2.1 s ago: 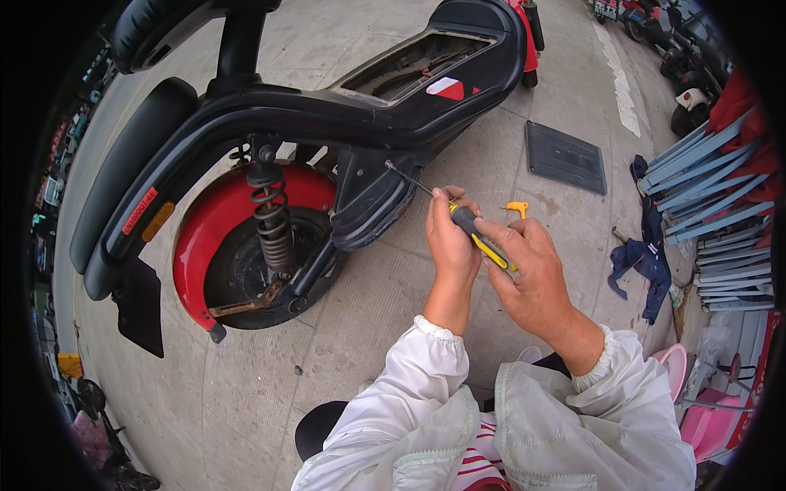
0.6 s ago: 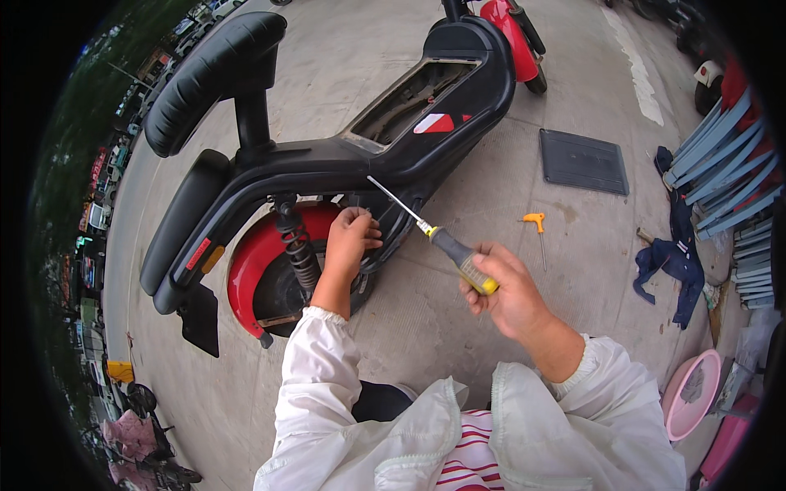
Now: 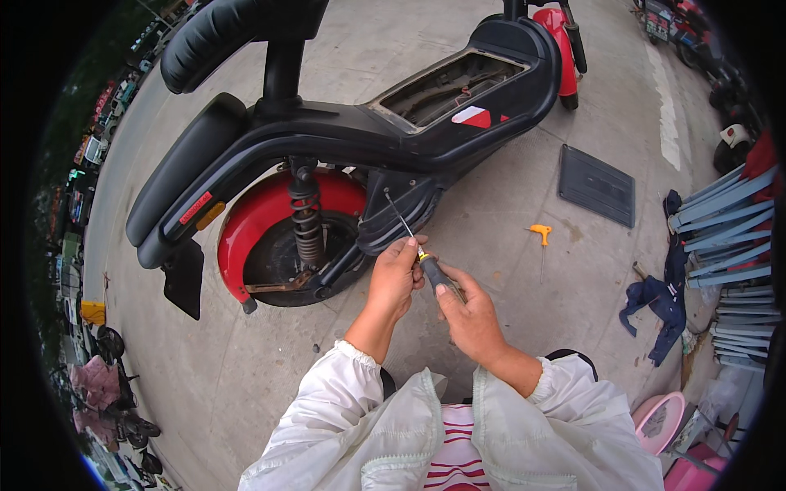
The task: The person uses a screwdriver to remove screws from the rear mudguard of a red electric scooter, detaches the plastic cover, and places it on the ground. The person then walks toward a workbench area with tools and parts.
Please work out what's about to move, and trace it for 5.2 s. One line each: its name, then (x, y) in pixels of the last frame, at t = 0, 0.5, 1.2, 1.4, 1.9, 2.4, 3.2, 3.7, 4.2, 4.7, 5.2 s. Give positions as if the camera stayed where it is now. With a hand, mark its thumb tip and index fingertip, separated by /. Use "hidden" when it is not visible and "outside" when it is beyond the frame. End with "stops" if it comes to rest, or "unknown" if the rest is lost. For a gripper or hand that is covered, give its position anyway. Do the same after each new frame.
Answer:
left hand: (411, 237)/(425, 239) (415, 237)/(427, 237) (415, 238)/(426, 238) (416, 236)/(429, 242) (436, 236)/(448, 264) (430, 238)/(452, 257) (423, 234)/(439, 256) (433, 245)/(438, 262) (440, 253)/(440, 263) (441, 251)/(442, 262) (432, 247)/(441, 255)
right hand: (439, 290)/(440, 271) (439, 288)/(439, 270) (440, 288)/(438, 272) (446, 276)/(429, 277) (433, 271)/(421, 280) (432, 279)/(430, 275) (446, 266)/(429, 269) (433, 277)/(435, 270) (429, 291)/(434, 281) (432, 286)/(440, 276) (438, 288)/(429, 274)

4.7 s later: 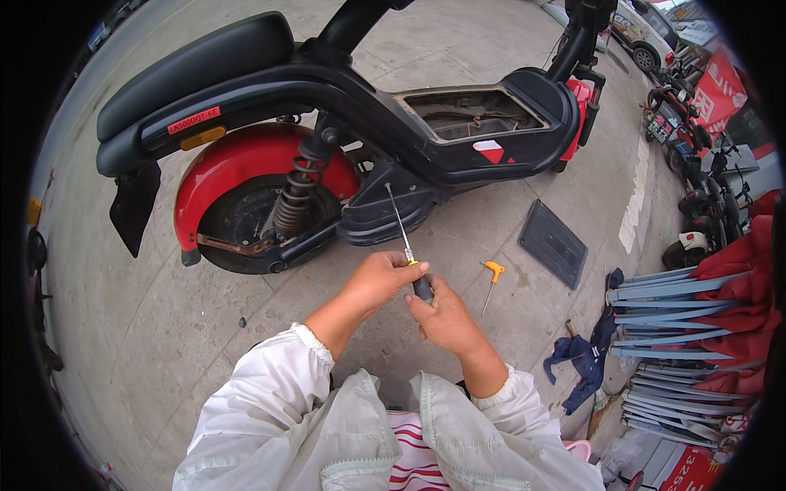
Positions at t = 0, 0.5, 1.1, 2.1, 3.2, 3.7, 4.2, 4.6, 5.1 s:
left hand: (428, 262)/(422, 272) (423, 256)/(425, 265) (421, 255)/(427, 258) (413, 264)/(409, 262) (419, 269)/(411, 275) (420, 270)/(416, 278) (419, 262)/(421, 272) stops
right hand: (410, 293)/(414, 285) (419, 297)/(406, 280) (426, 300)/(414, 312) (401, 317)/(407, 320) (406, 312)/(425, 308) (406, 314)/(430, 305) (416, 301)/(417, 306) (420, 297)/(407, 303) (434, 286)/(418, 292)

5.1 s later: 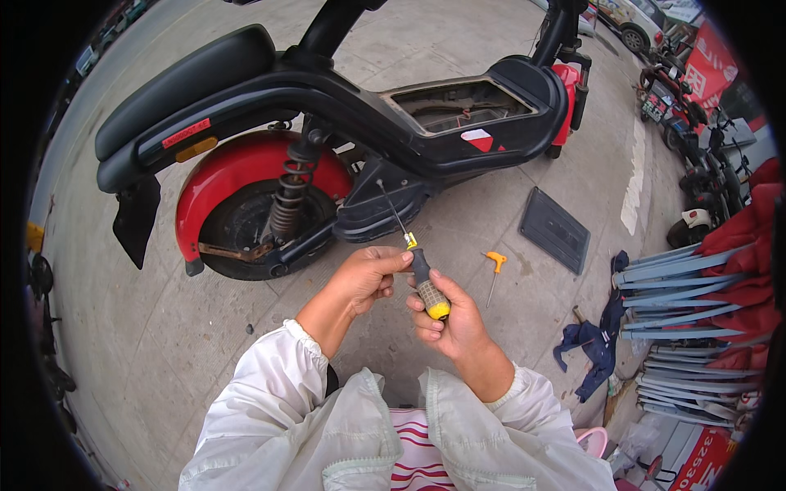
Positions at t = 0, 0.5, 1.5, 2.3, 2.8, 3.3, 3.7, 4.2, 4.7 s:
yellow and black screwdriver: (416, 255) (417, 253) (417, 257) (417, 260) (409, 261) (408, 267) (412, 285) stops
black plastic side cover: (377, 206) (377, 206) (382, 201) (382, 203) (381, 204) (382, 210) (384, 223) stops
left hand: (409, 251)/(413, 262) (345, 217)/(352, 233) (377, 237)/(339, 188) (368, 194)/(366, 185) (367, 195)/(355, 189) (363, 202)/(354, 197) (366, 219)/(359, 214) (365, 222)/(357, 214) (371, 219)/(351, 210)
right hand: (429, 275)/(415, 283) (427, 275)/(411, 278) (431, 273)/(410, 271) (412, 288)/(430, 262) (421, 277)/(411, 274) (417, 284)/(410, 275) (413, 305)/(409, 311) (415, 309)/(409, 300) (415, 306)/(411, 301)

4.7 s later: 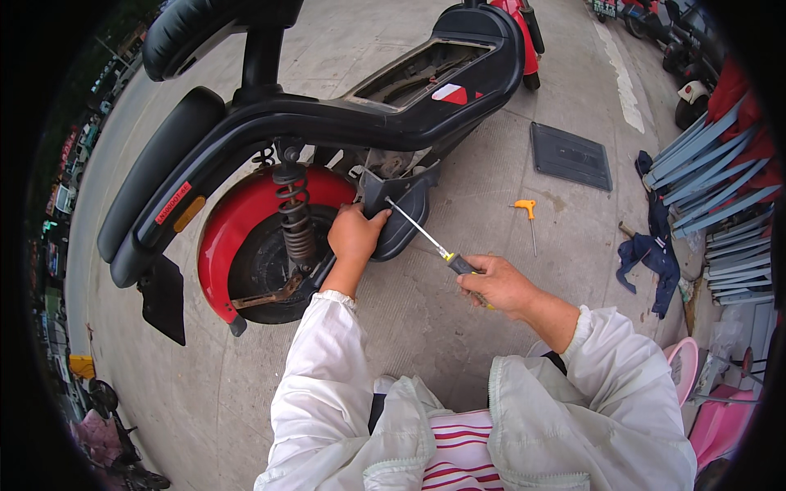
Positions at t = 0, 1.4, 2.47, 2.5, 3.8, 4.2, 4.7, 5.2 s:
yellow and black screwdriver: (453, 260) (527, 307) (525, 323) (524, 322) (549, 308) stops
black plastic side cover: (397, 215) (506, 266) (482, 304) stops
dusty beige and black plastic cover: hidden (424, 256) (415, 262) (414, 262) (428, 256) (433, 263) (422, 267) (413, 280)
left hand: (386, 214)/(364, 213) (470, 290)/(488, 268) (409, 272)/(397, 259) (405, 266)/(394, 253) (410, 249)/(401, 262) (415, 251)/(414, 262) (410, 262)/(404, 258) (389, 290)/(380, 284)
right hand: (459, 279)/(454, 277) (529, 318)/(523, 305) (533, 333)/(528, 321) (533, 333)/(528, 321) (557, 315)/(560, 305) stops

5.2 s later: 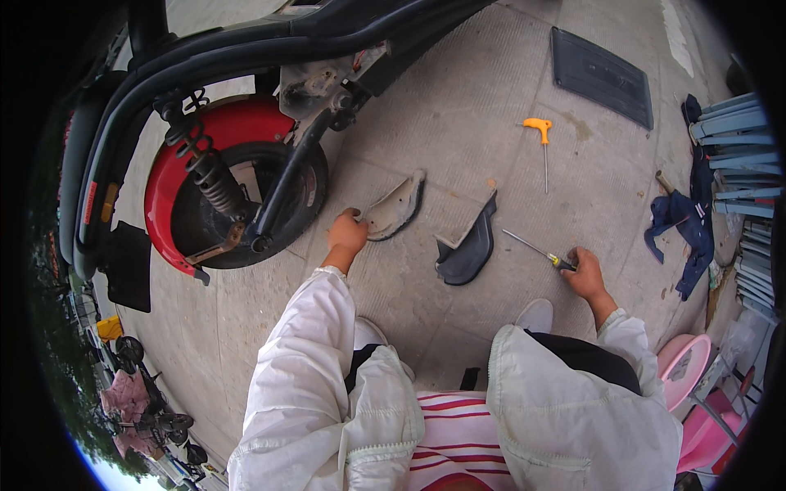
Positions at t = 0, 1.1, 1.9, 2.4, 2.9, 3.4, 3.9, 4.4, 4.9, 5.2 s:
yellow and black screwdriver: (556, 261) (552, 261) (550, 261) (550, 254) (552, 244) (525, 230) (523, 229) (533, 234) (522, 234) (523, 236)
black plastic side cover: (468, 248) (468, 248) (461, 226) (468, 238) (482, 236) (504, 247) (503, 248) (511, 254) (507, 235) (510, 237)
left hand: (365, 221)/(357, 213) (386, 241)/(370, 227) (450, 236)/(453, 232) (451, 243)/(449, 231) (464, 239)/(459, 240) (500, 256)/(494, 252) (501, 258)/(492, 253) (460, 255)/(451, 241) (493, 269)/(496, 253) (492, 267)/(493, 260)
right hand: (565, 271)/(572, 257) (564, 273)/(571, 256) (563, 273)/(569, 262) (556, 267)/(565, 259) (536, 256)/(543, 255) (506, 249)/(508, 250) (509, 249)/(509, 249) (516, 254)/(517, 249) (505, 254)/(505, 244) (505, 257)/(506, 242)

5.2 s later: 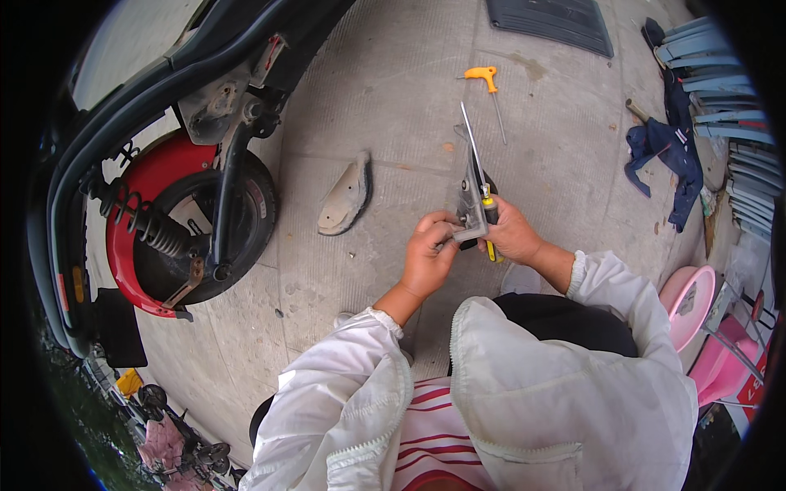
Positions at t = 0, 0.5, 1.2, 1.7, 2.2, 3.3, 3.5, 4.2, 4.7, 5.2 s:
yellow and black screwdriver: (486, 198) (481, 193) (484, 212) (483, 214) (486, 213) (495, 220) (496, 220) (499, 226) (495, 223) (481, 194)
black plastic side cover: (472, 203) (471, 214) (403, 191) (403, 187) (403, 185) (413, 189) (413, 189) (416, 187) (412, 184) (402, 187)
left hand: (459, 239)/(458, 231) (451, 223)/(444, 228) (367, 191)/(373, 183) (364, 190)/(371, 181) (362, 190)/(368, 180) (376, 196)/(382, 188) (376, 196)/(381, 188) (378, 196)/(379, 195) (374, 194)/(375, 191) (367, 193)/(372, 184)
right hand: (470, 226)/(470, 207) (471, 216)/(471, 206) (508, 235)/(493, 207) (509, 235)/(493, 210) (510, 235)/(494, 209) (520, 220)/(502, 221) (519, 220)/(502, 221) (524, 216)/(500, 240) (519, 212)/(497, 235) (525, 188)/(516, 180)

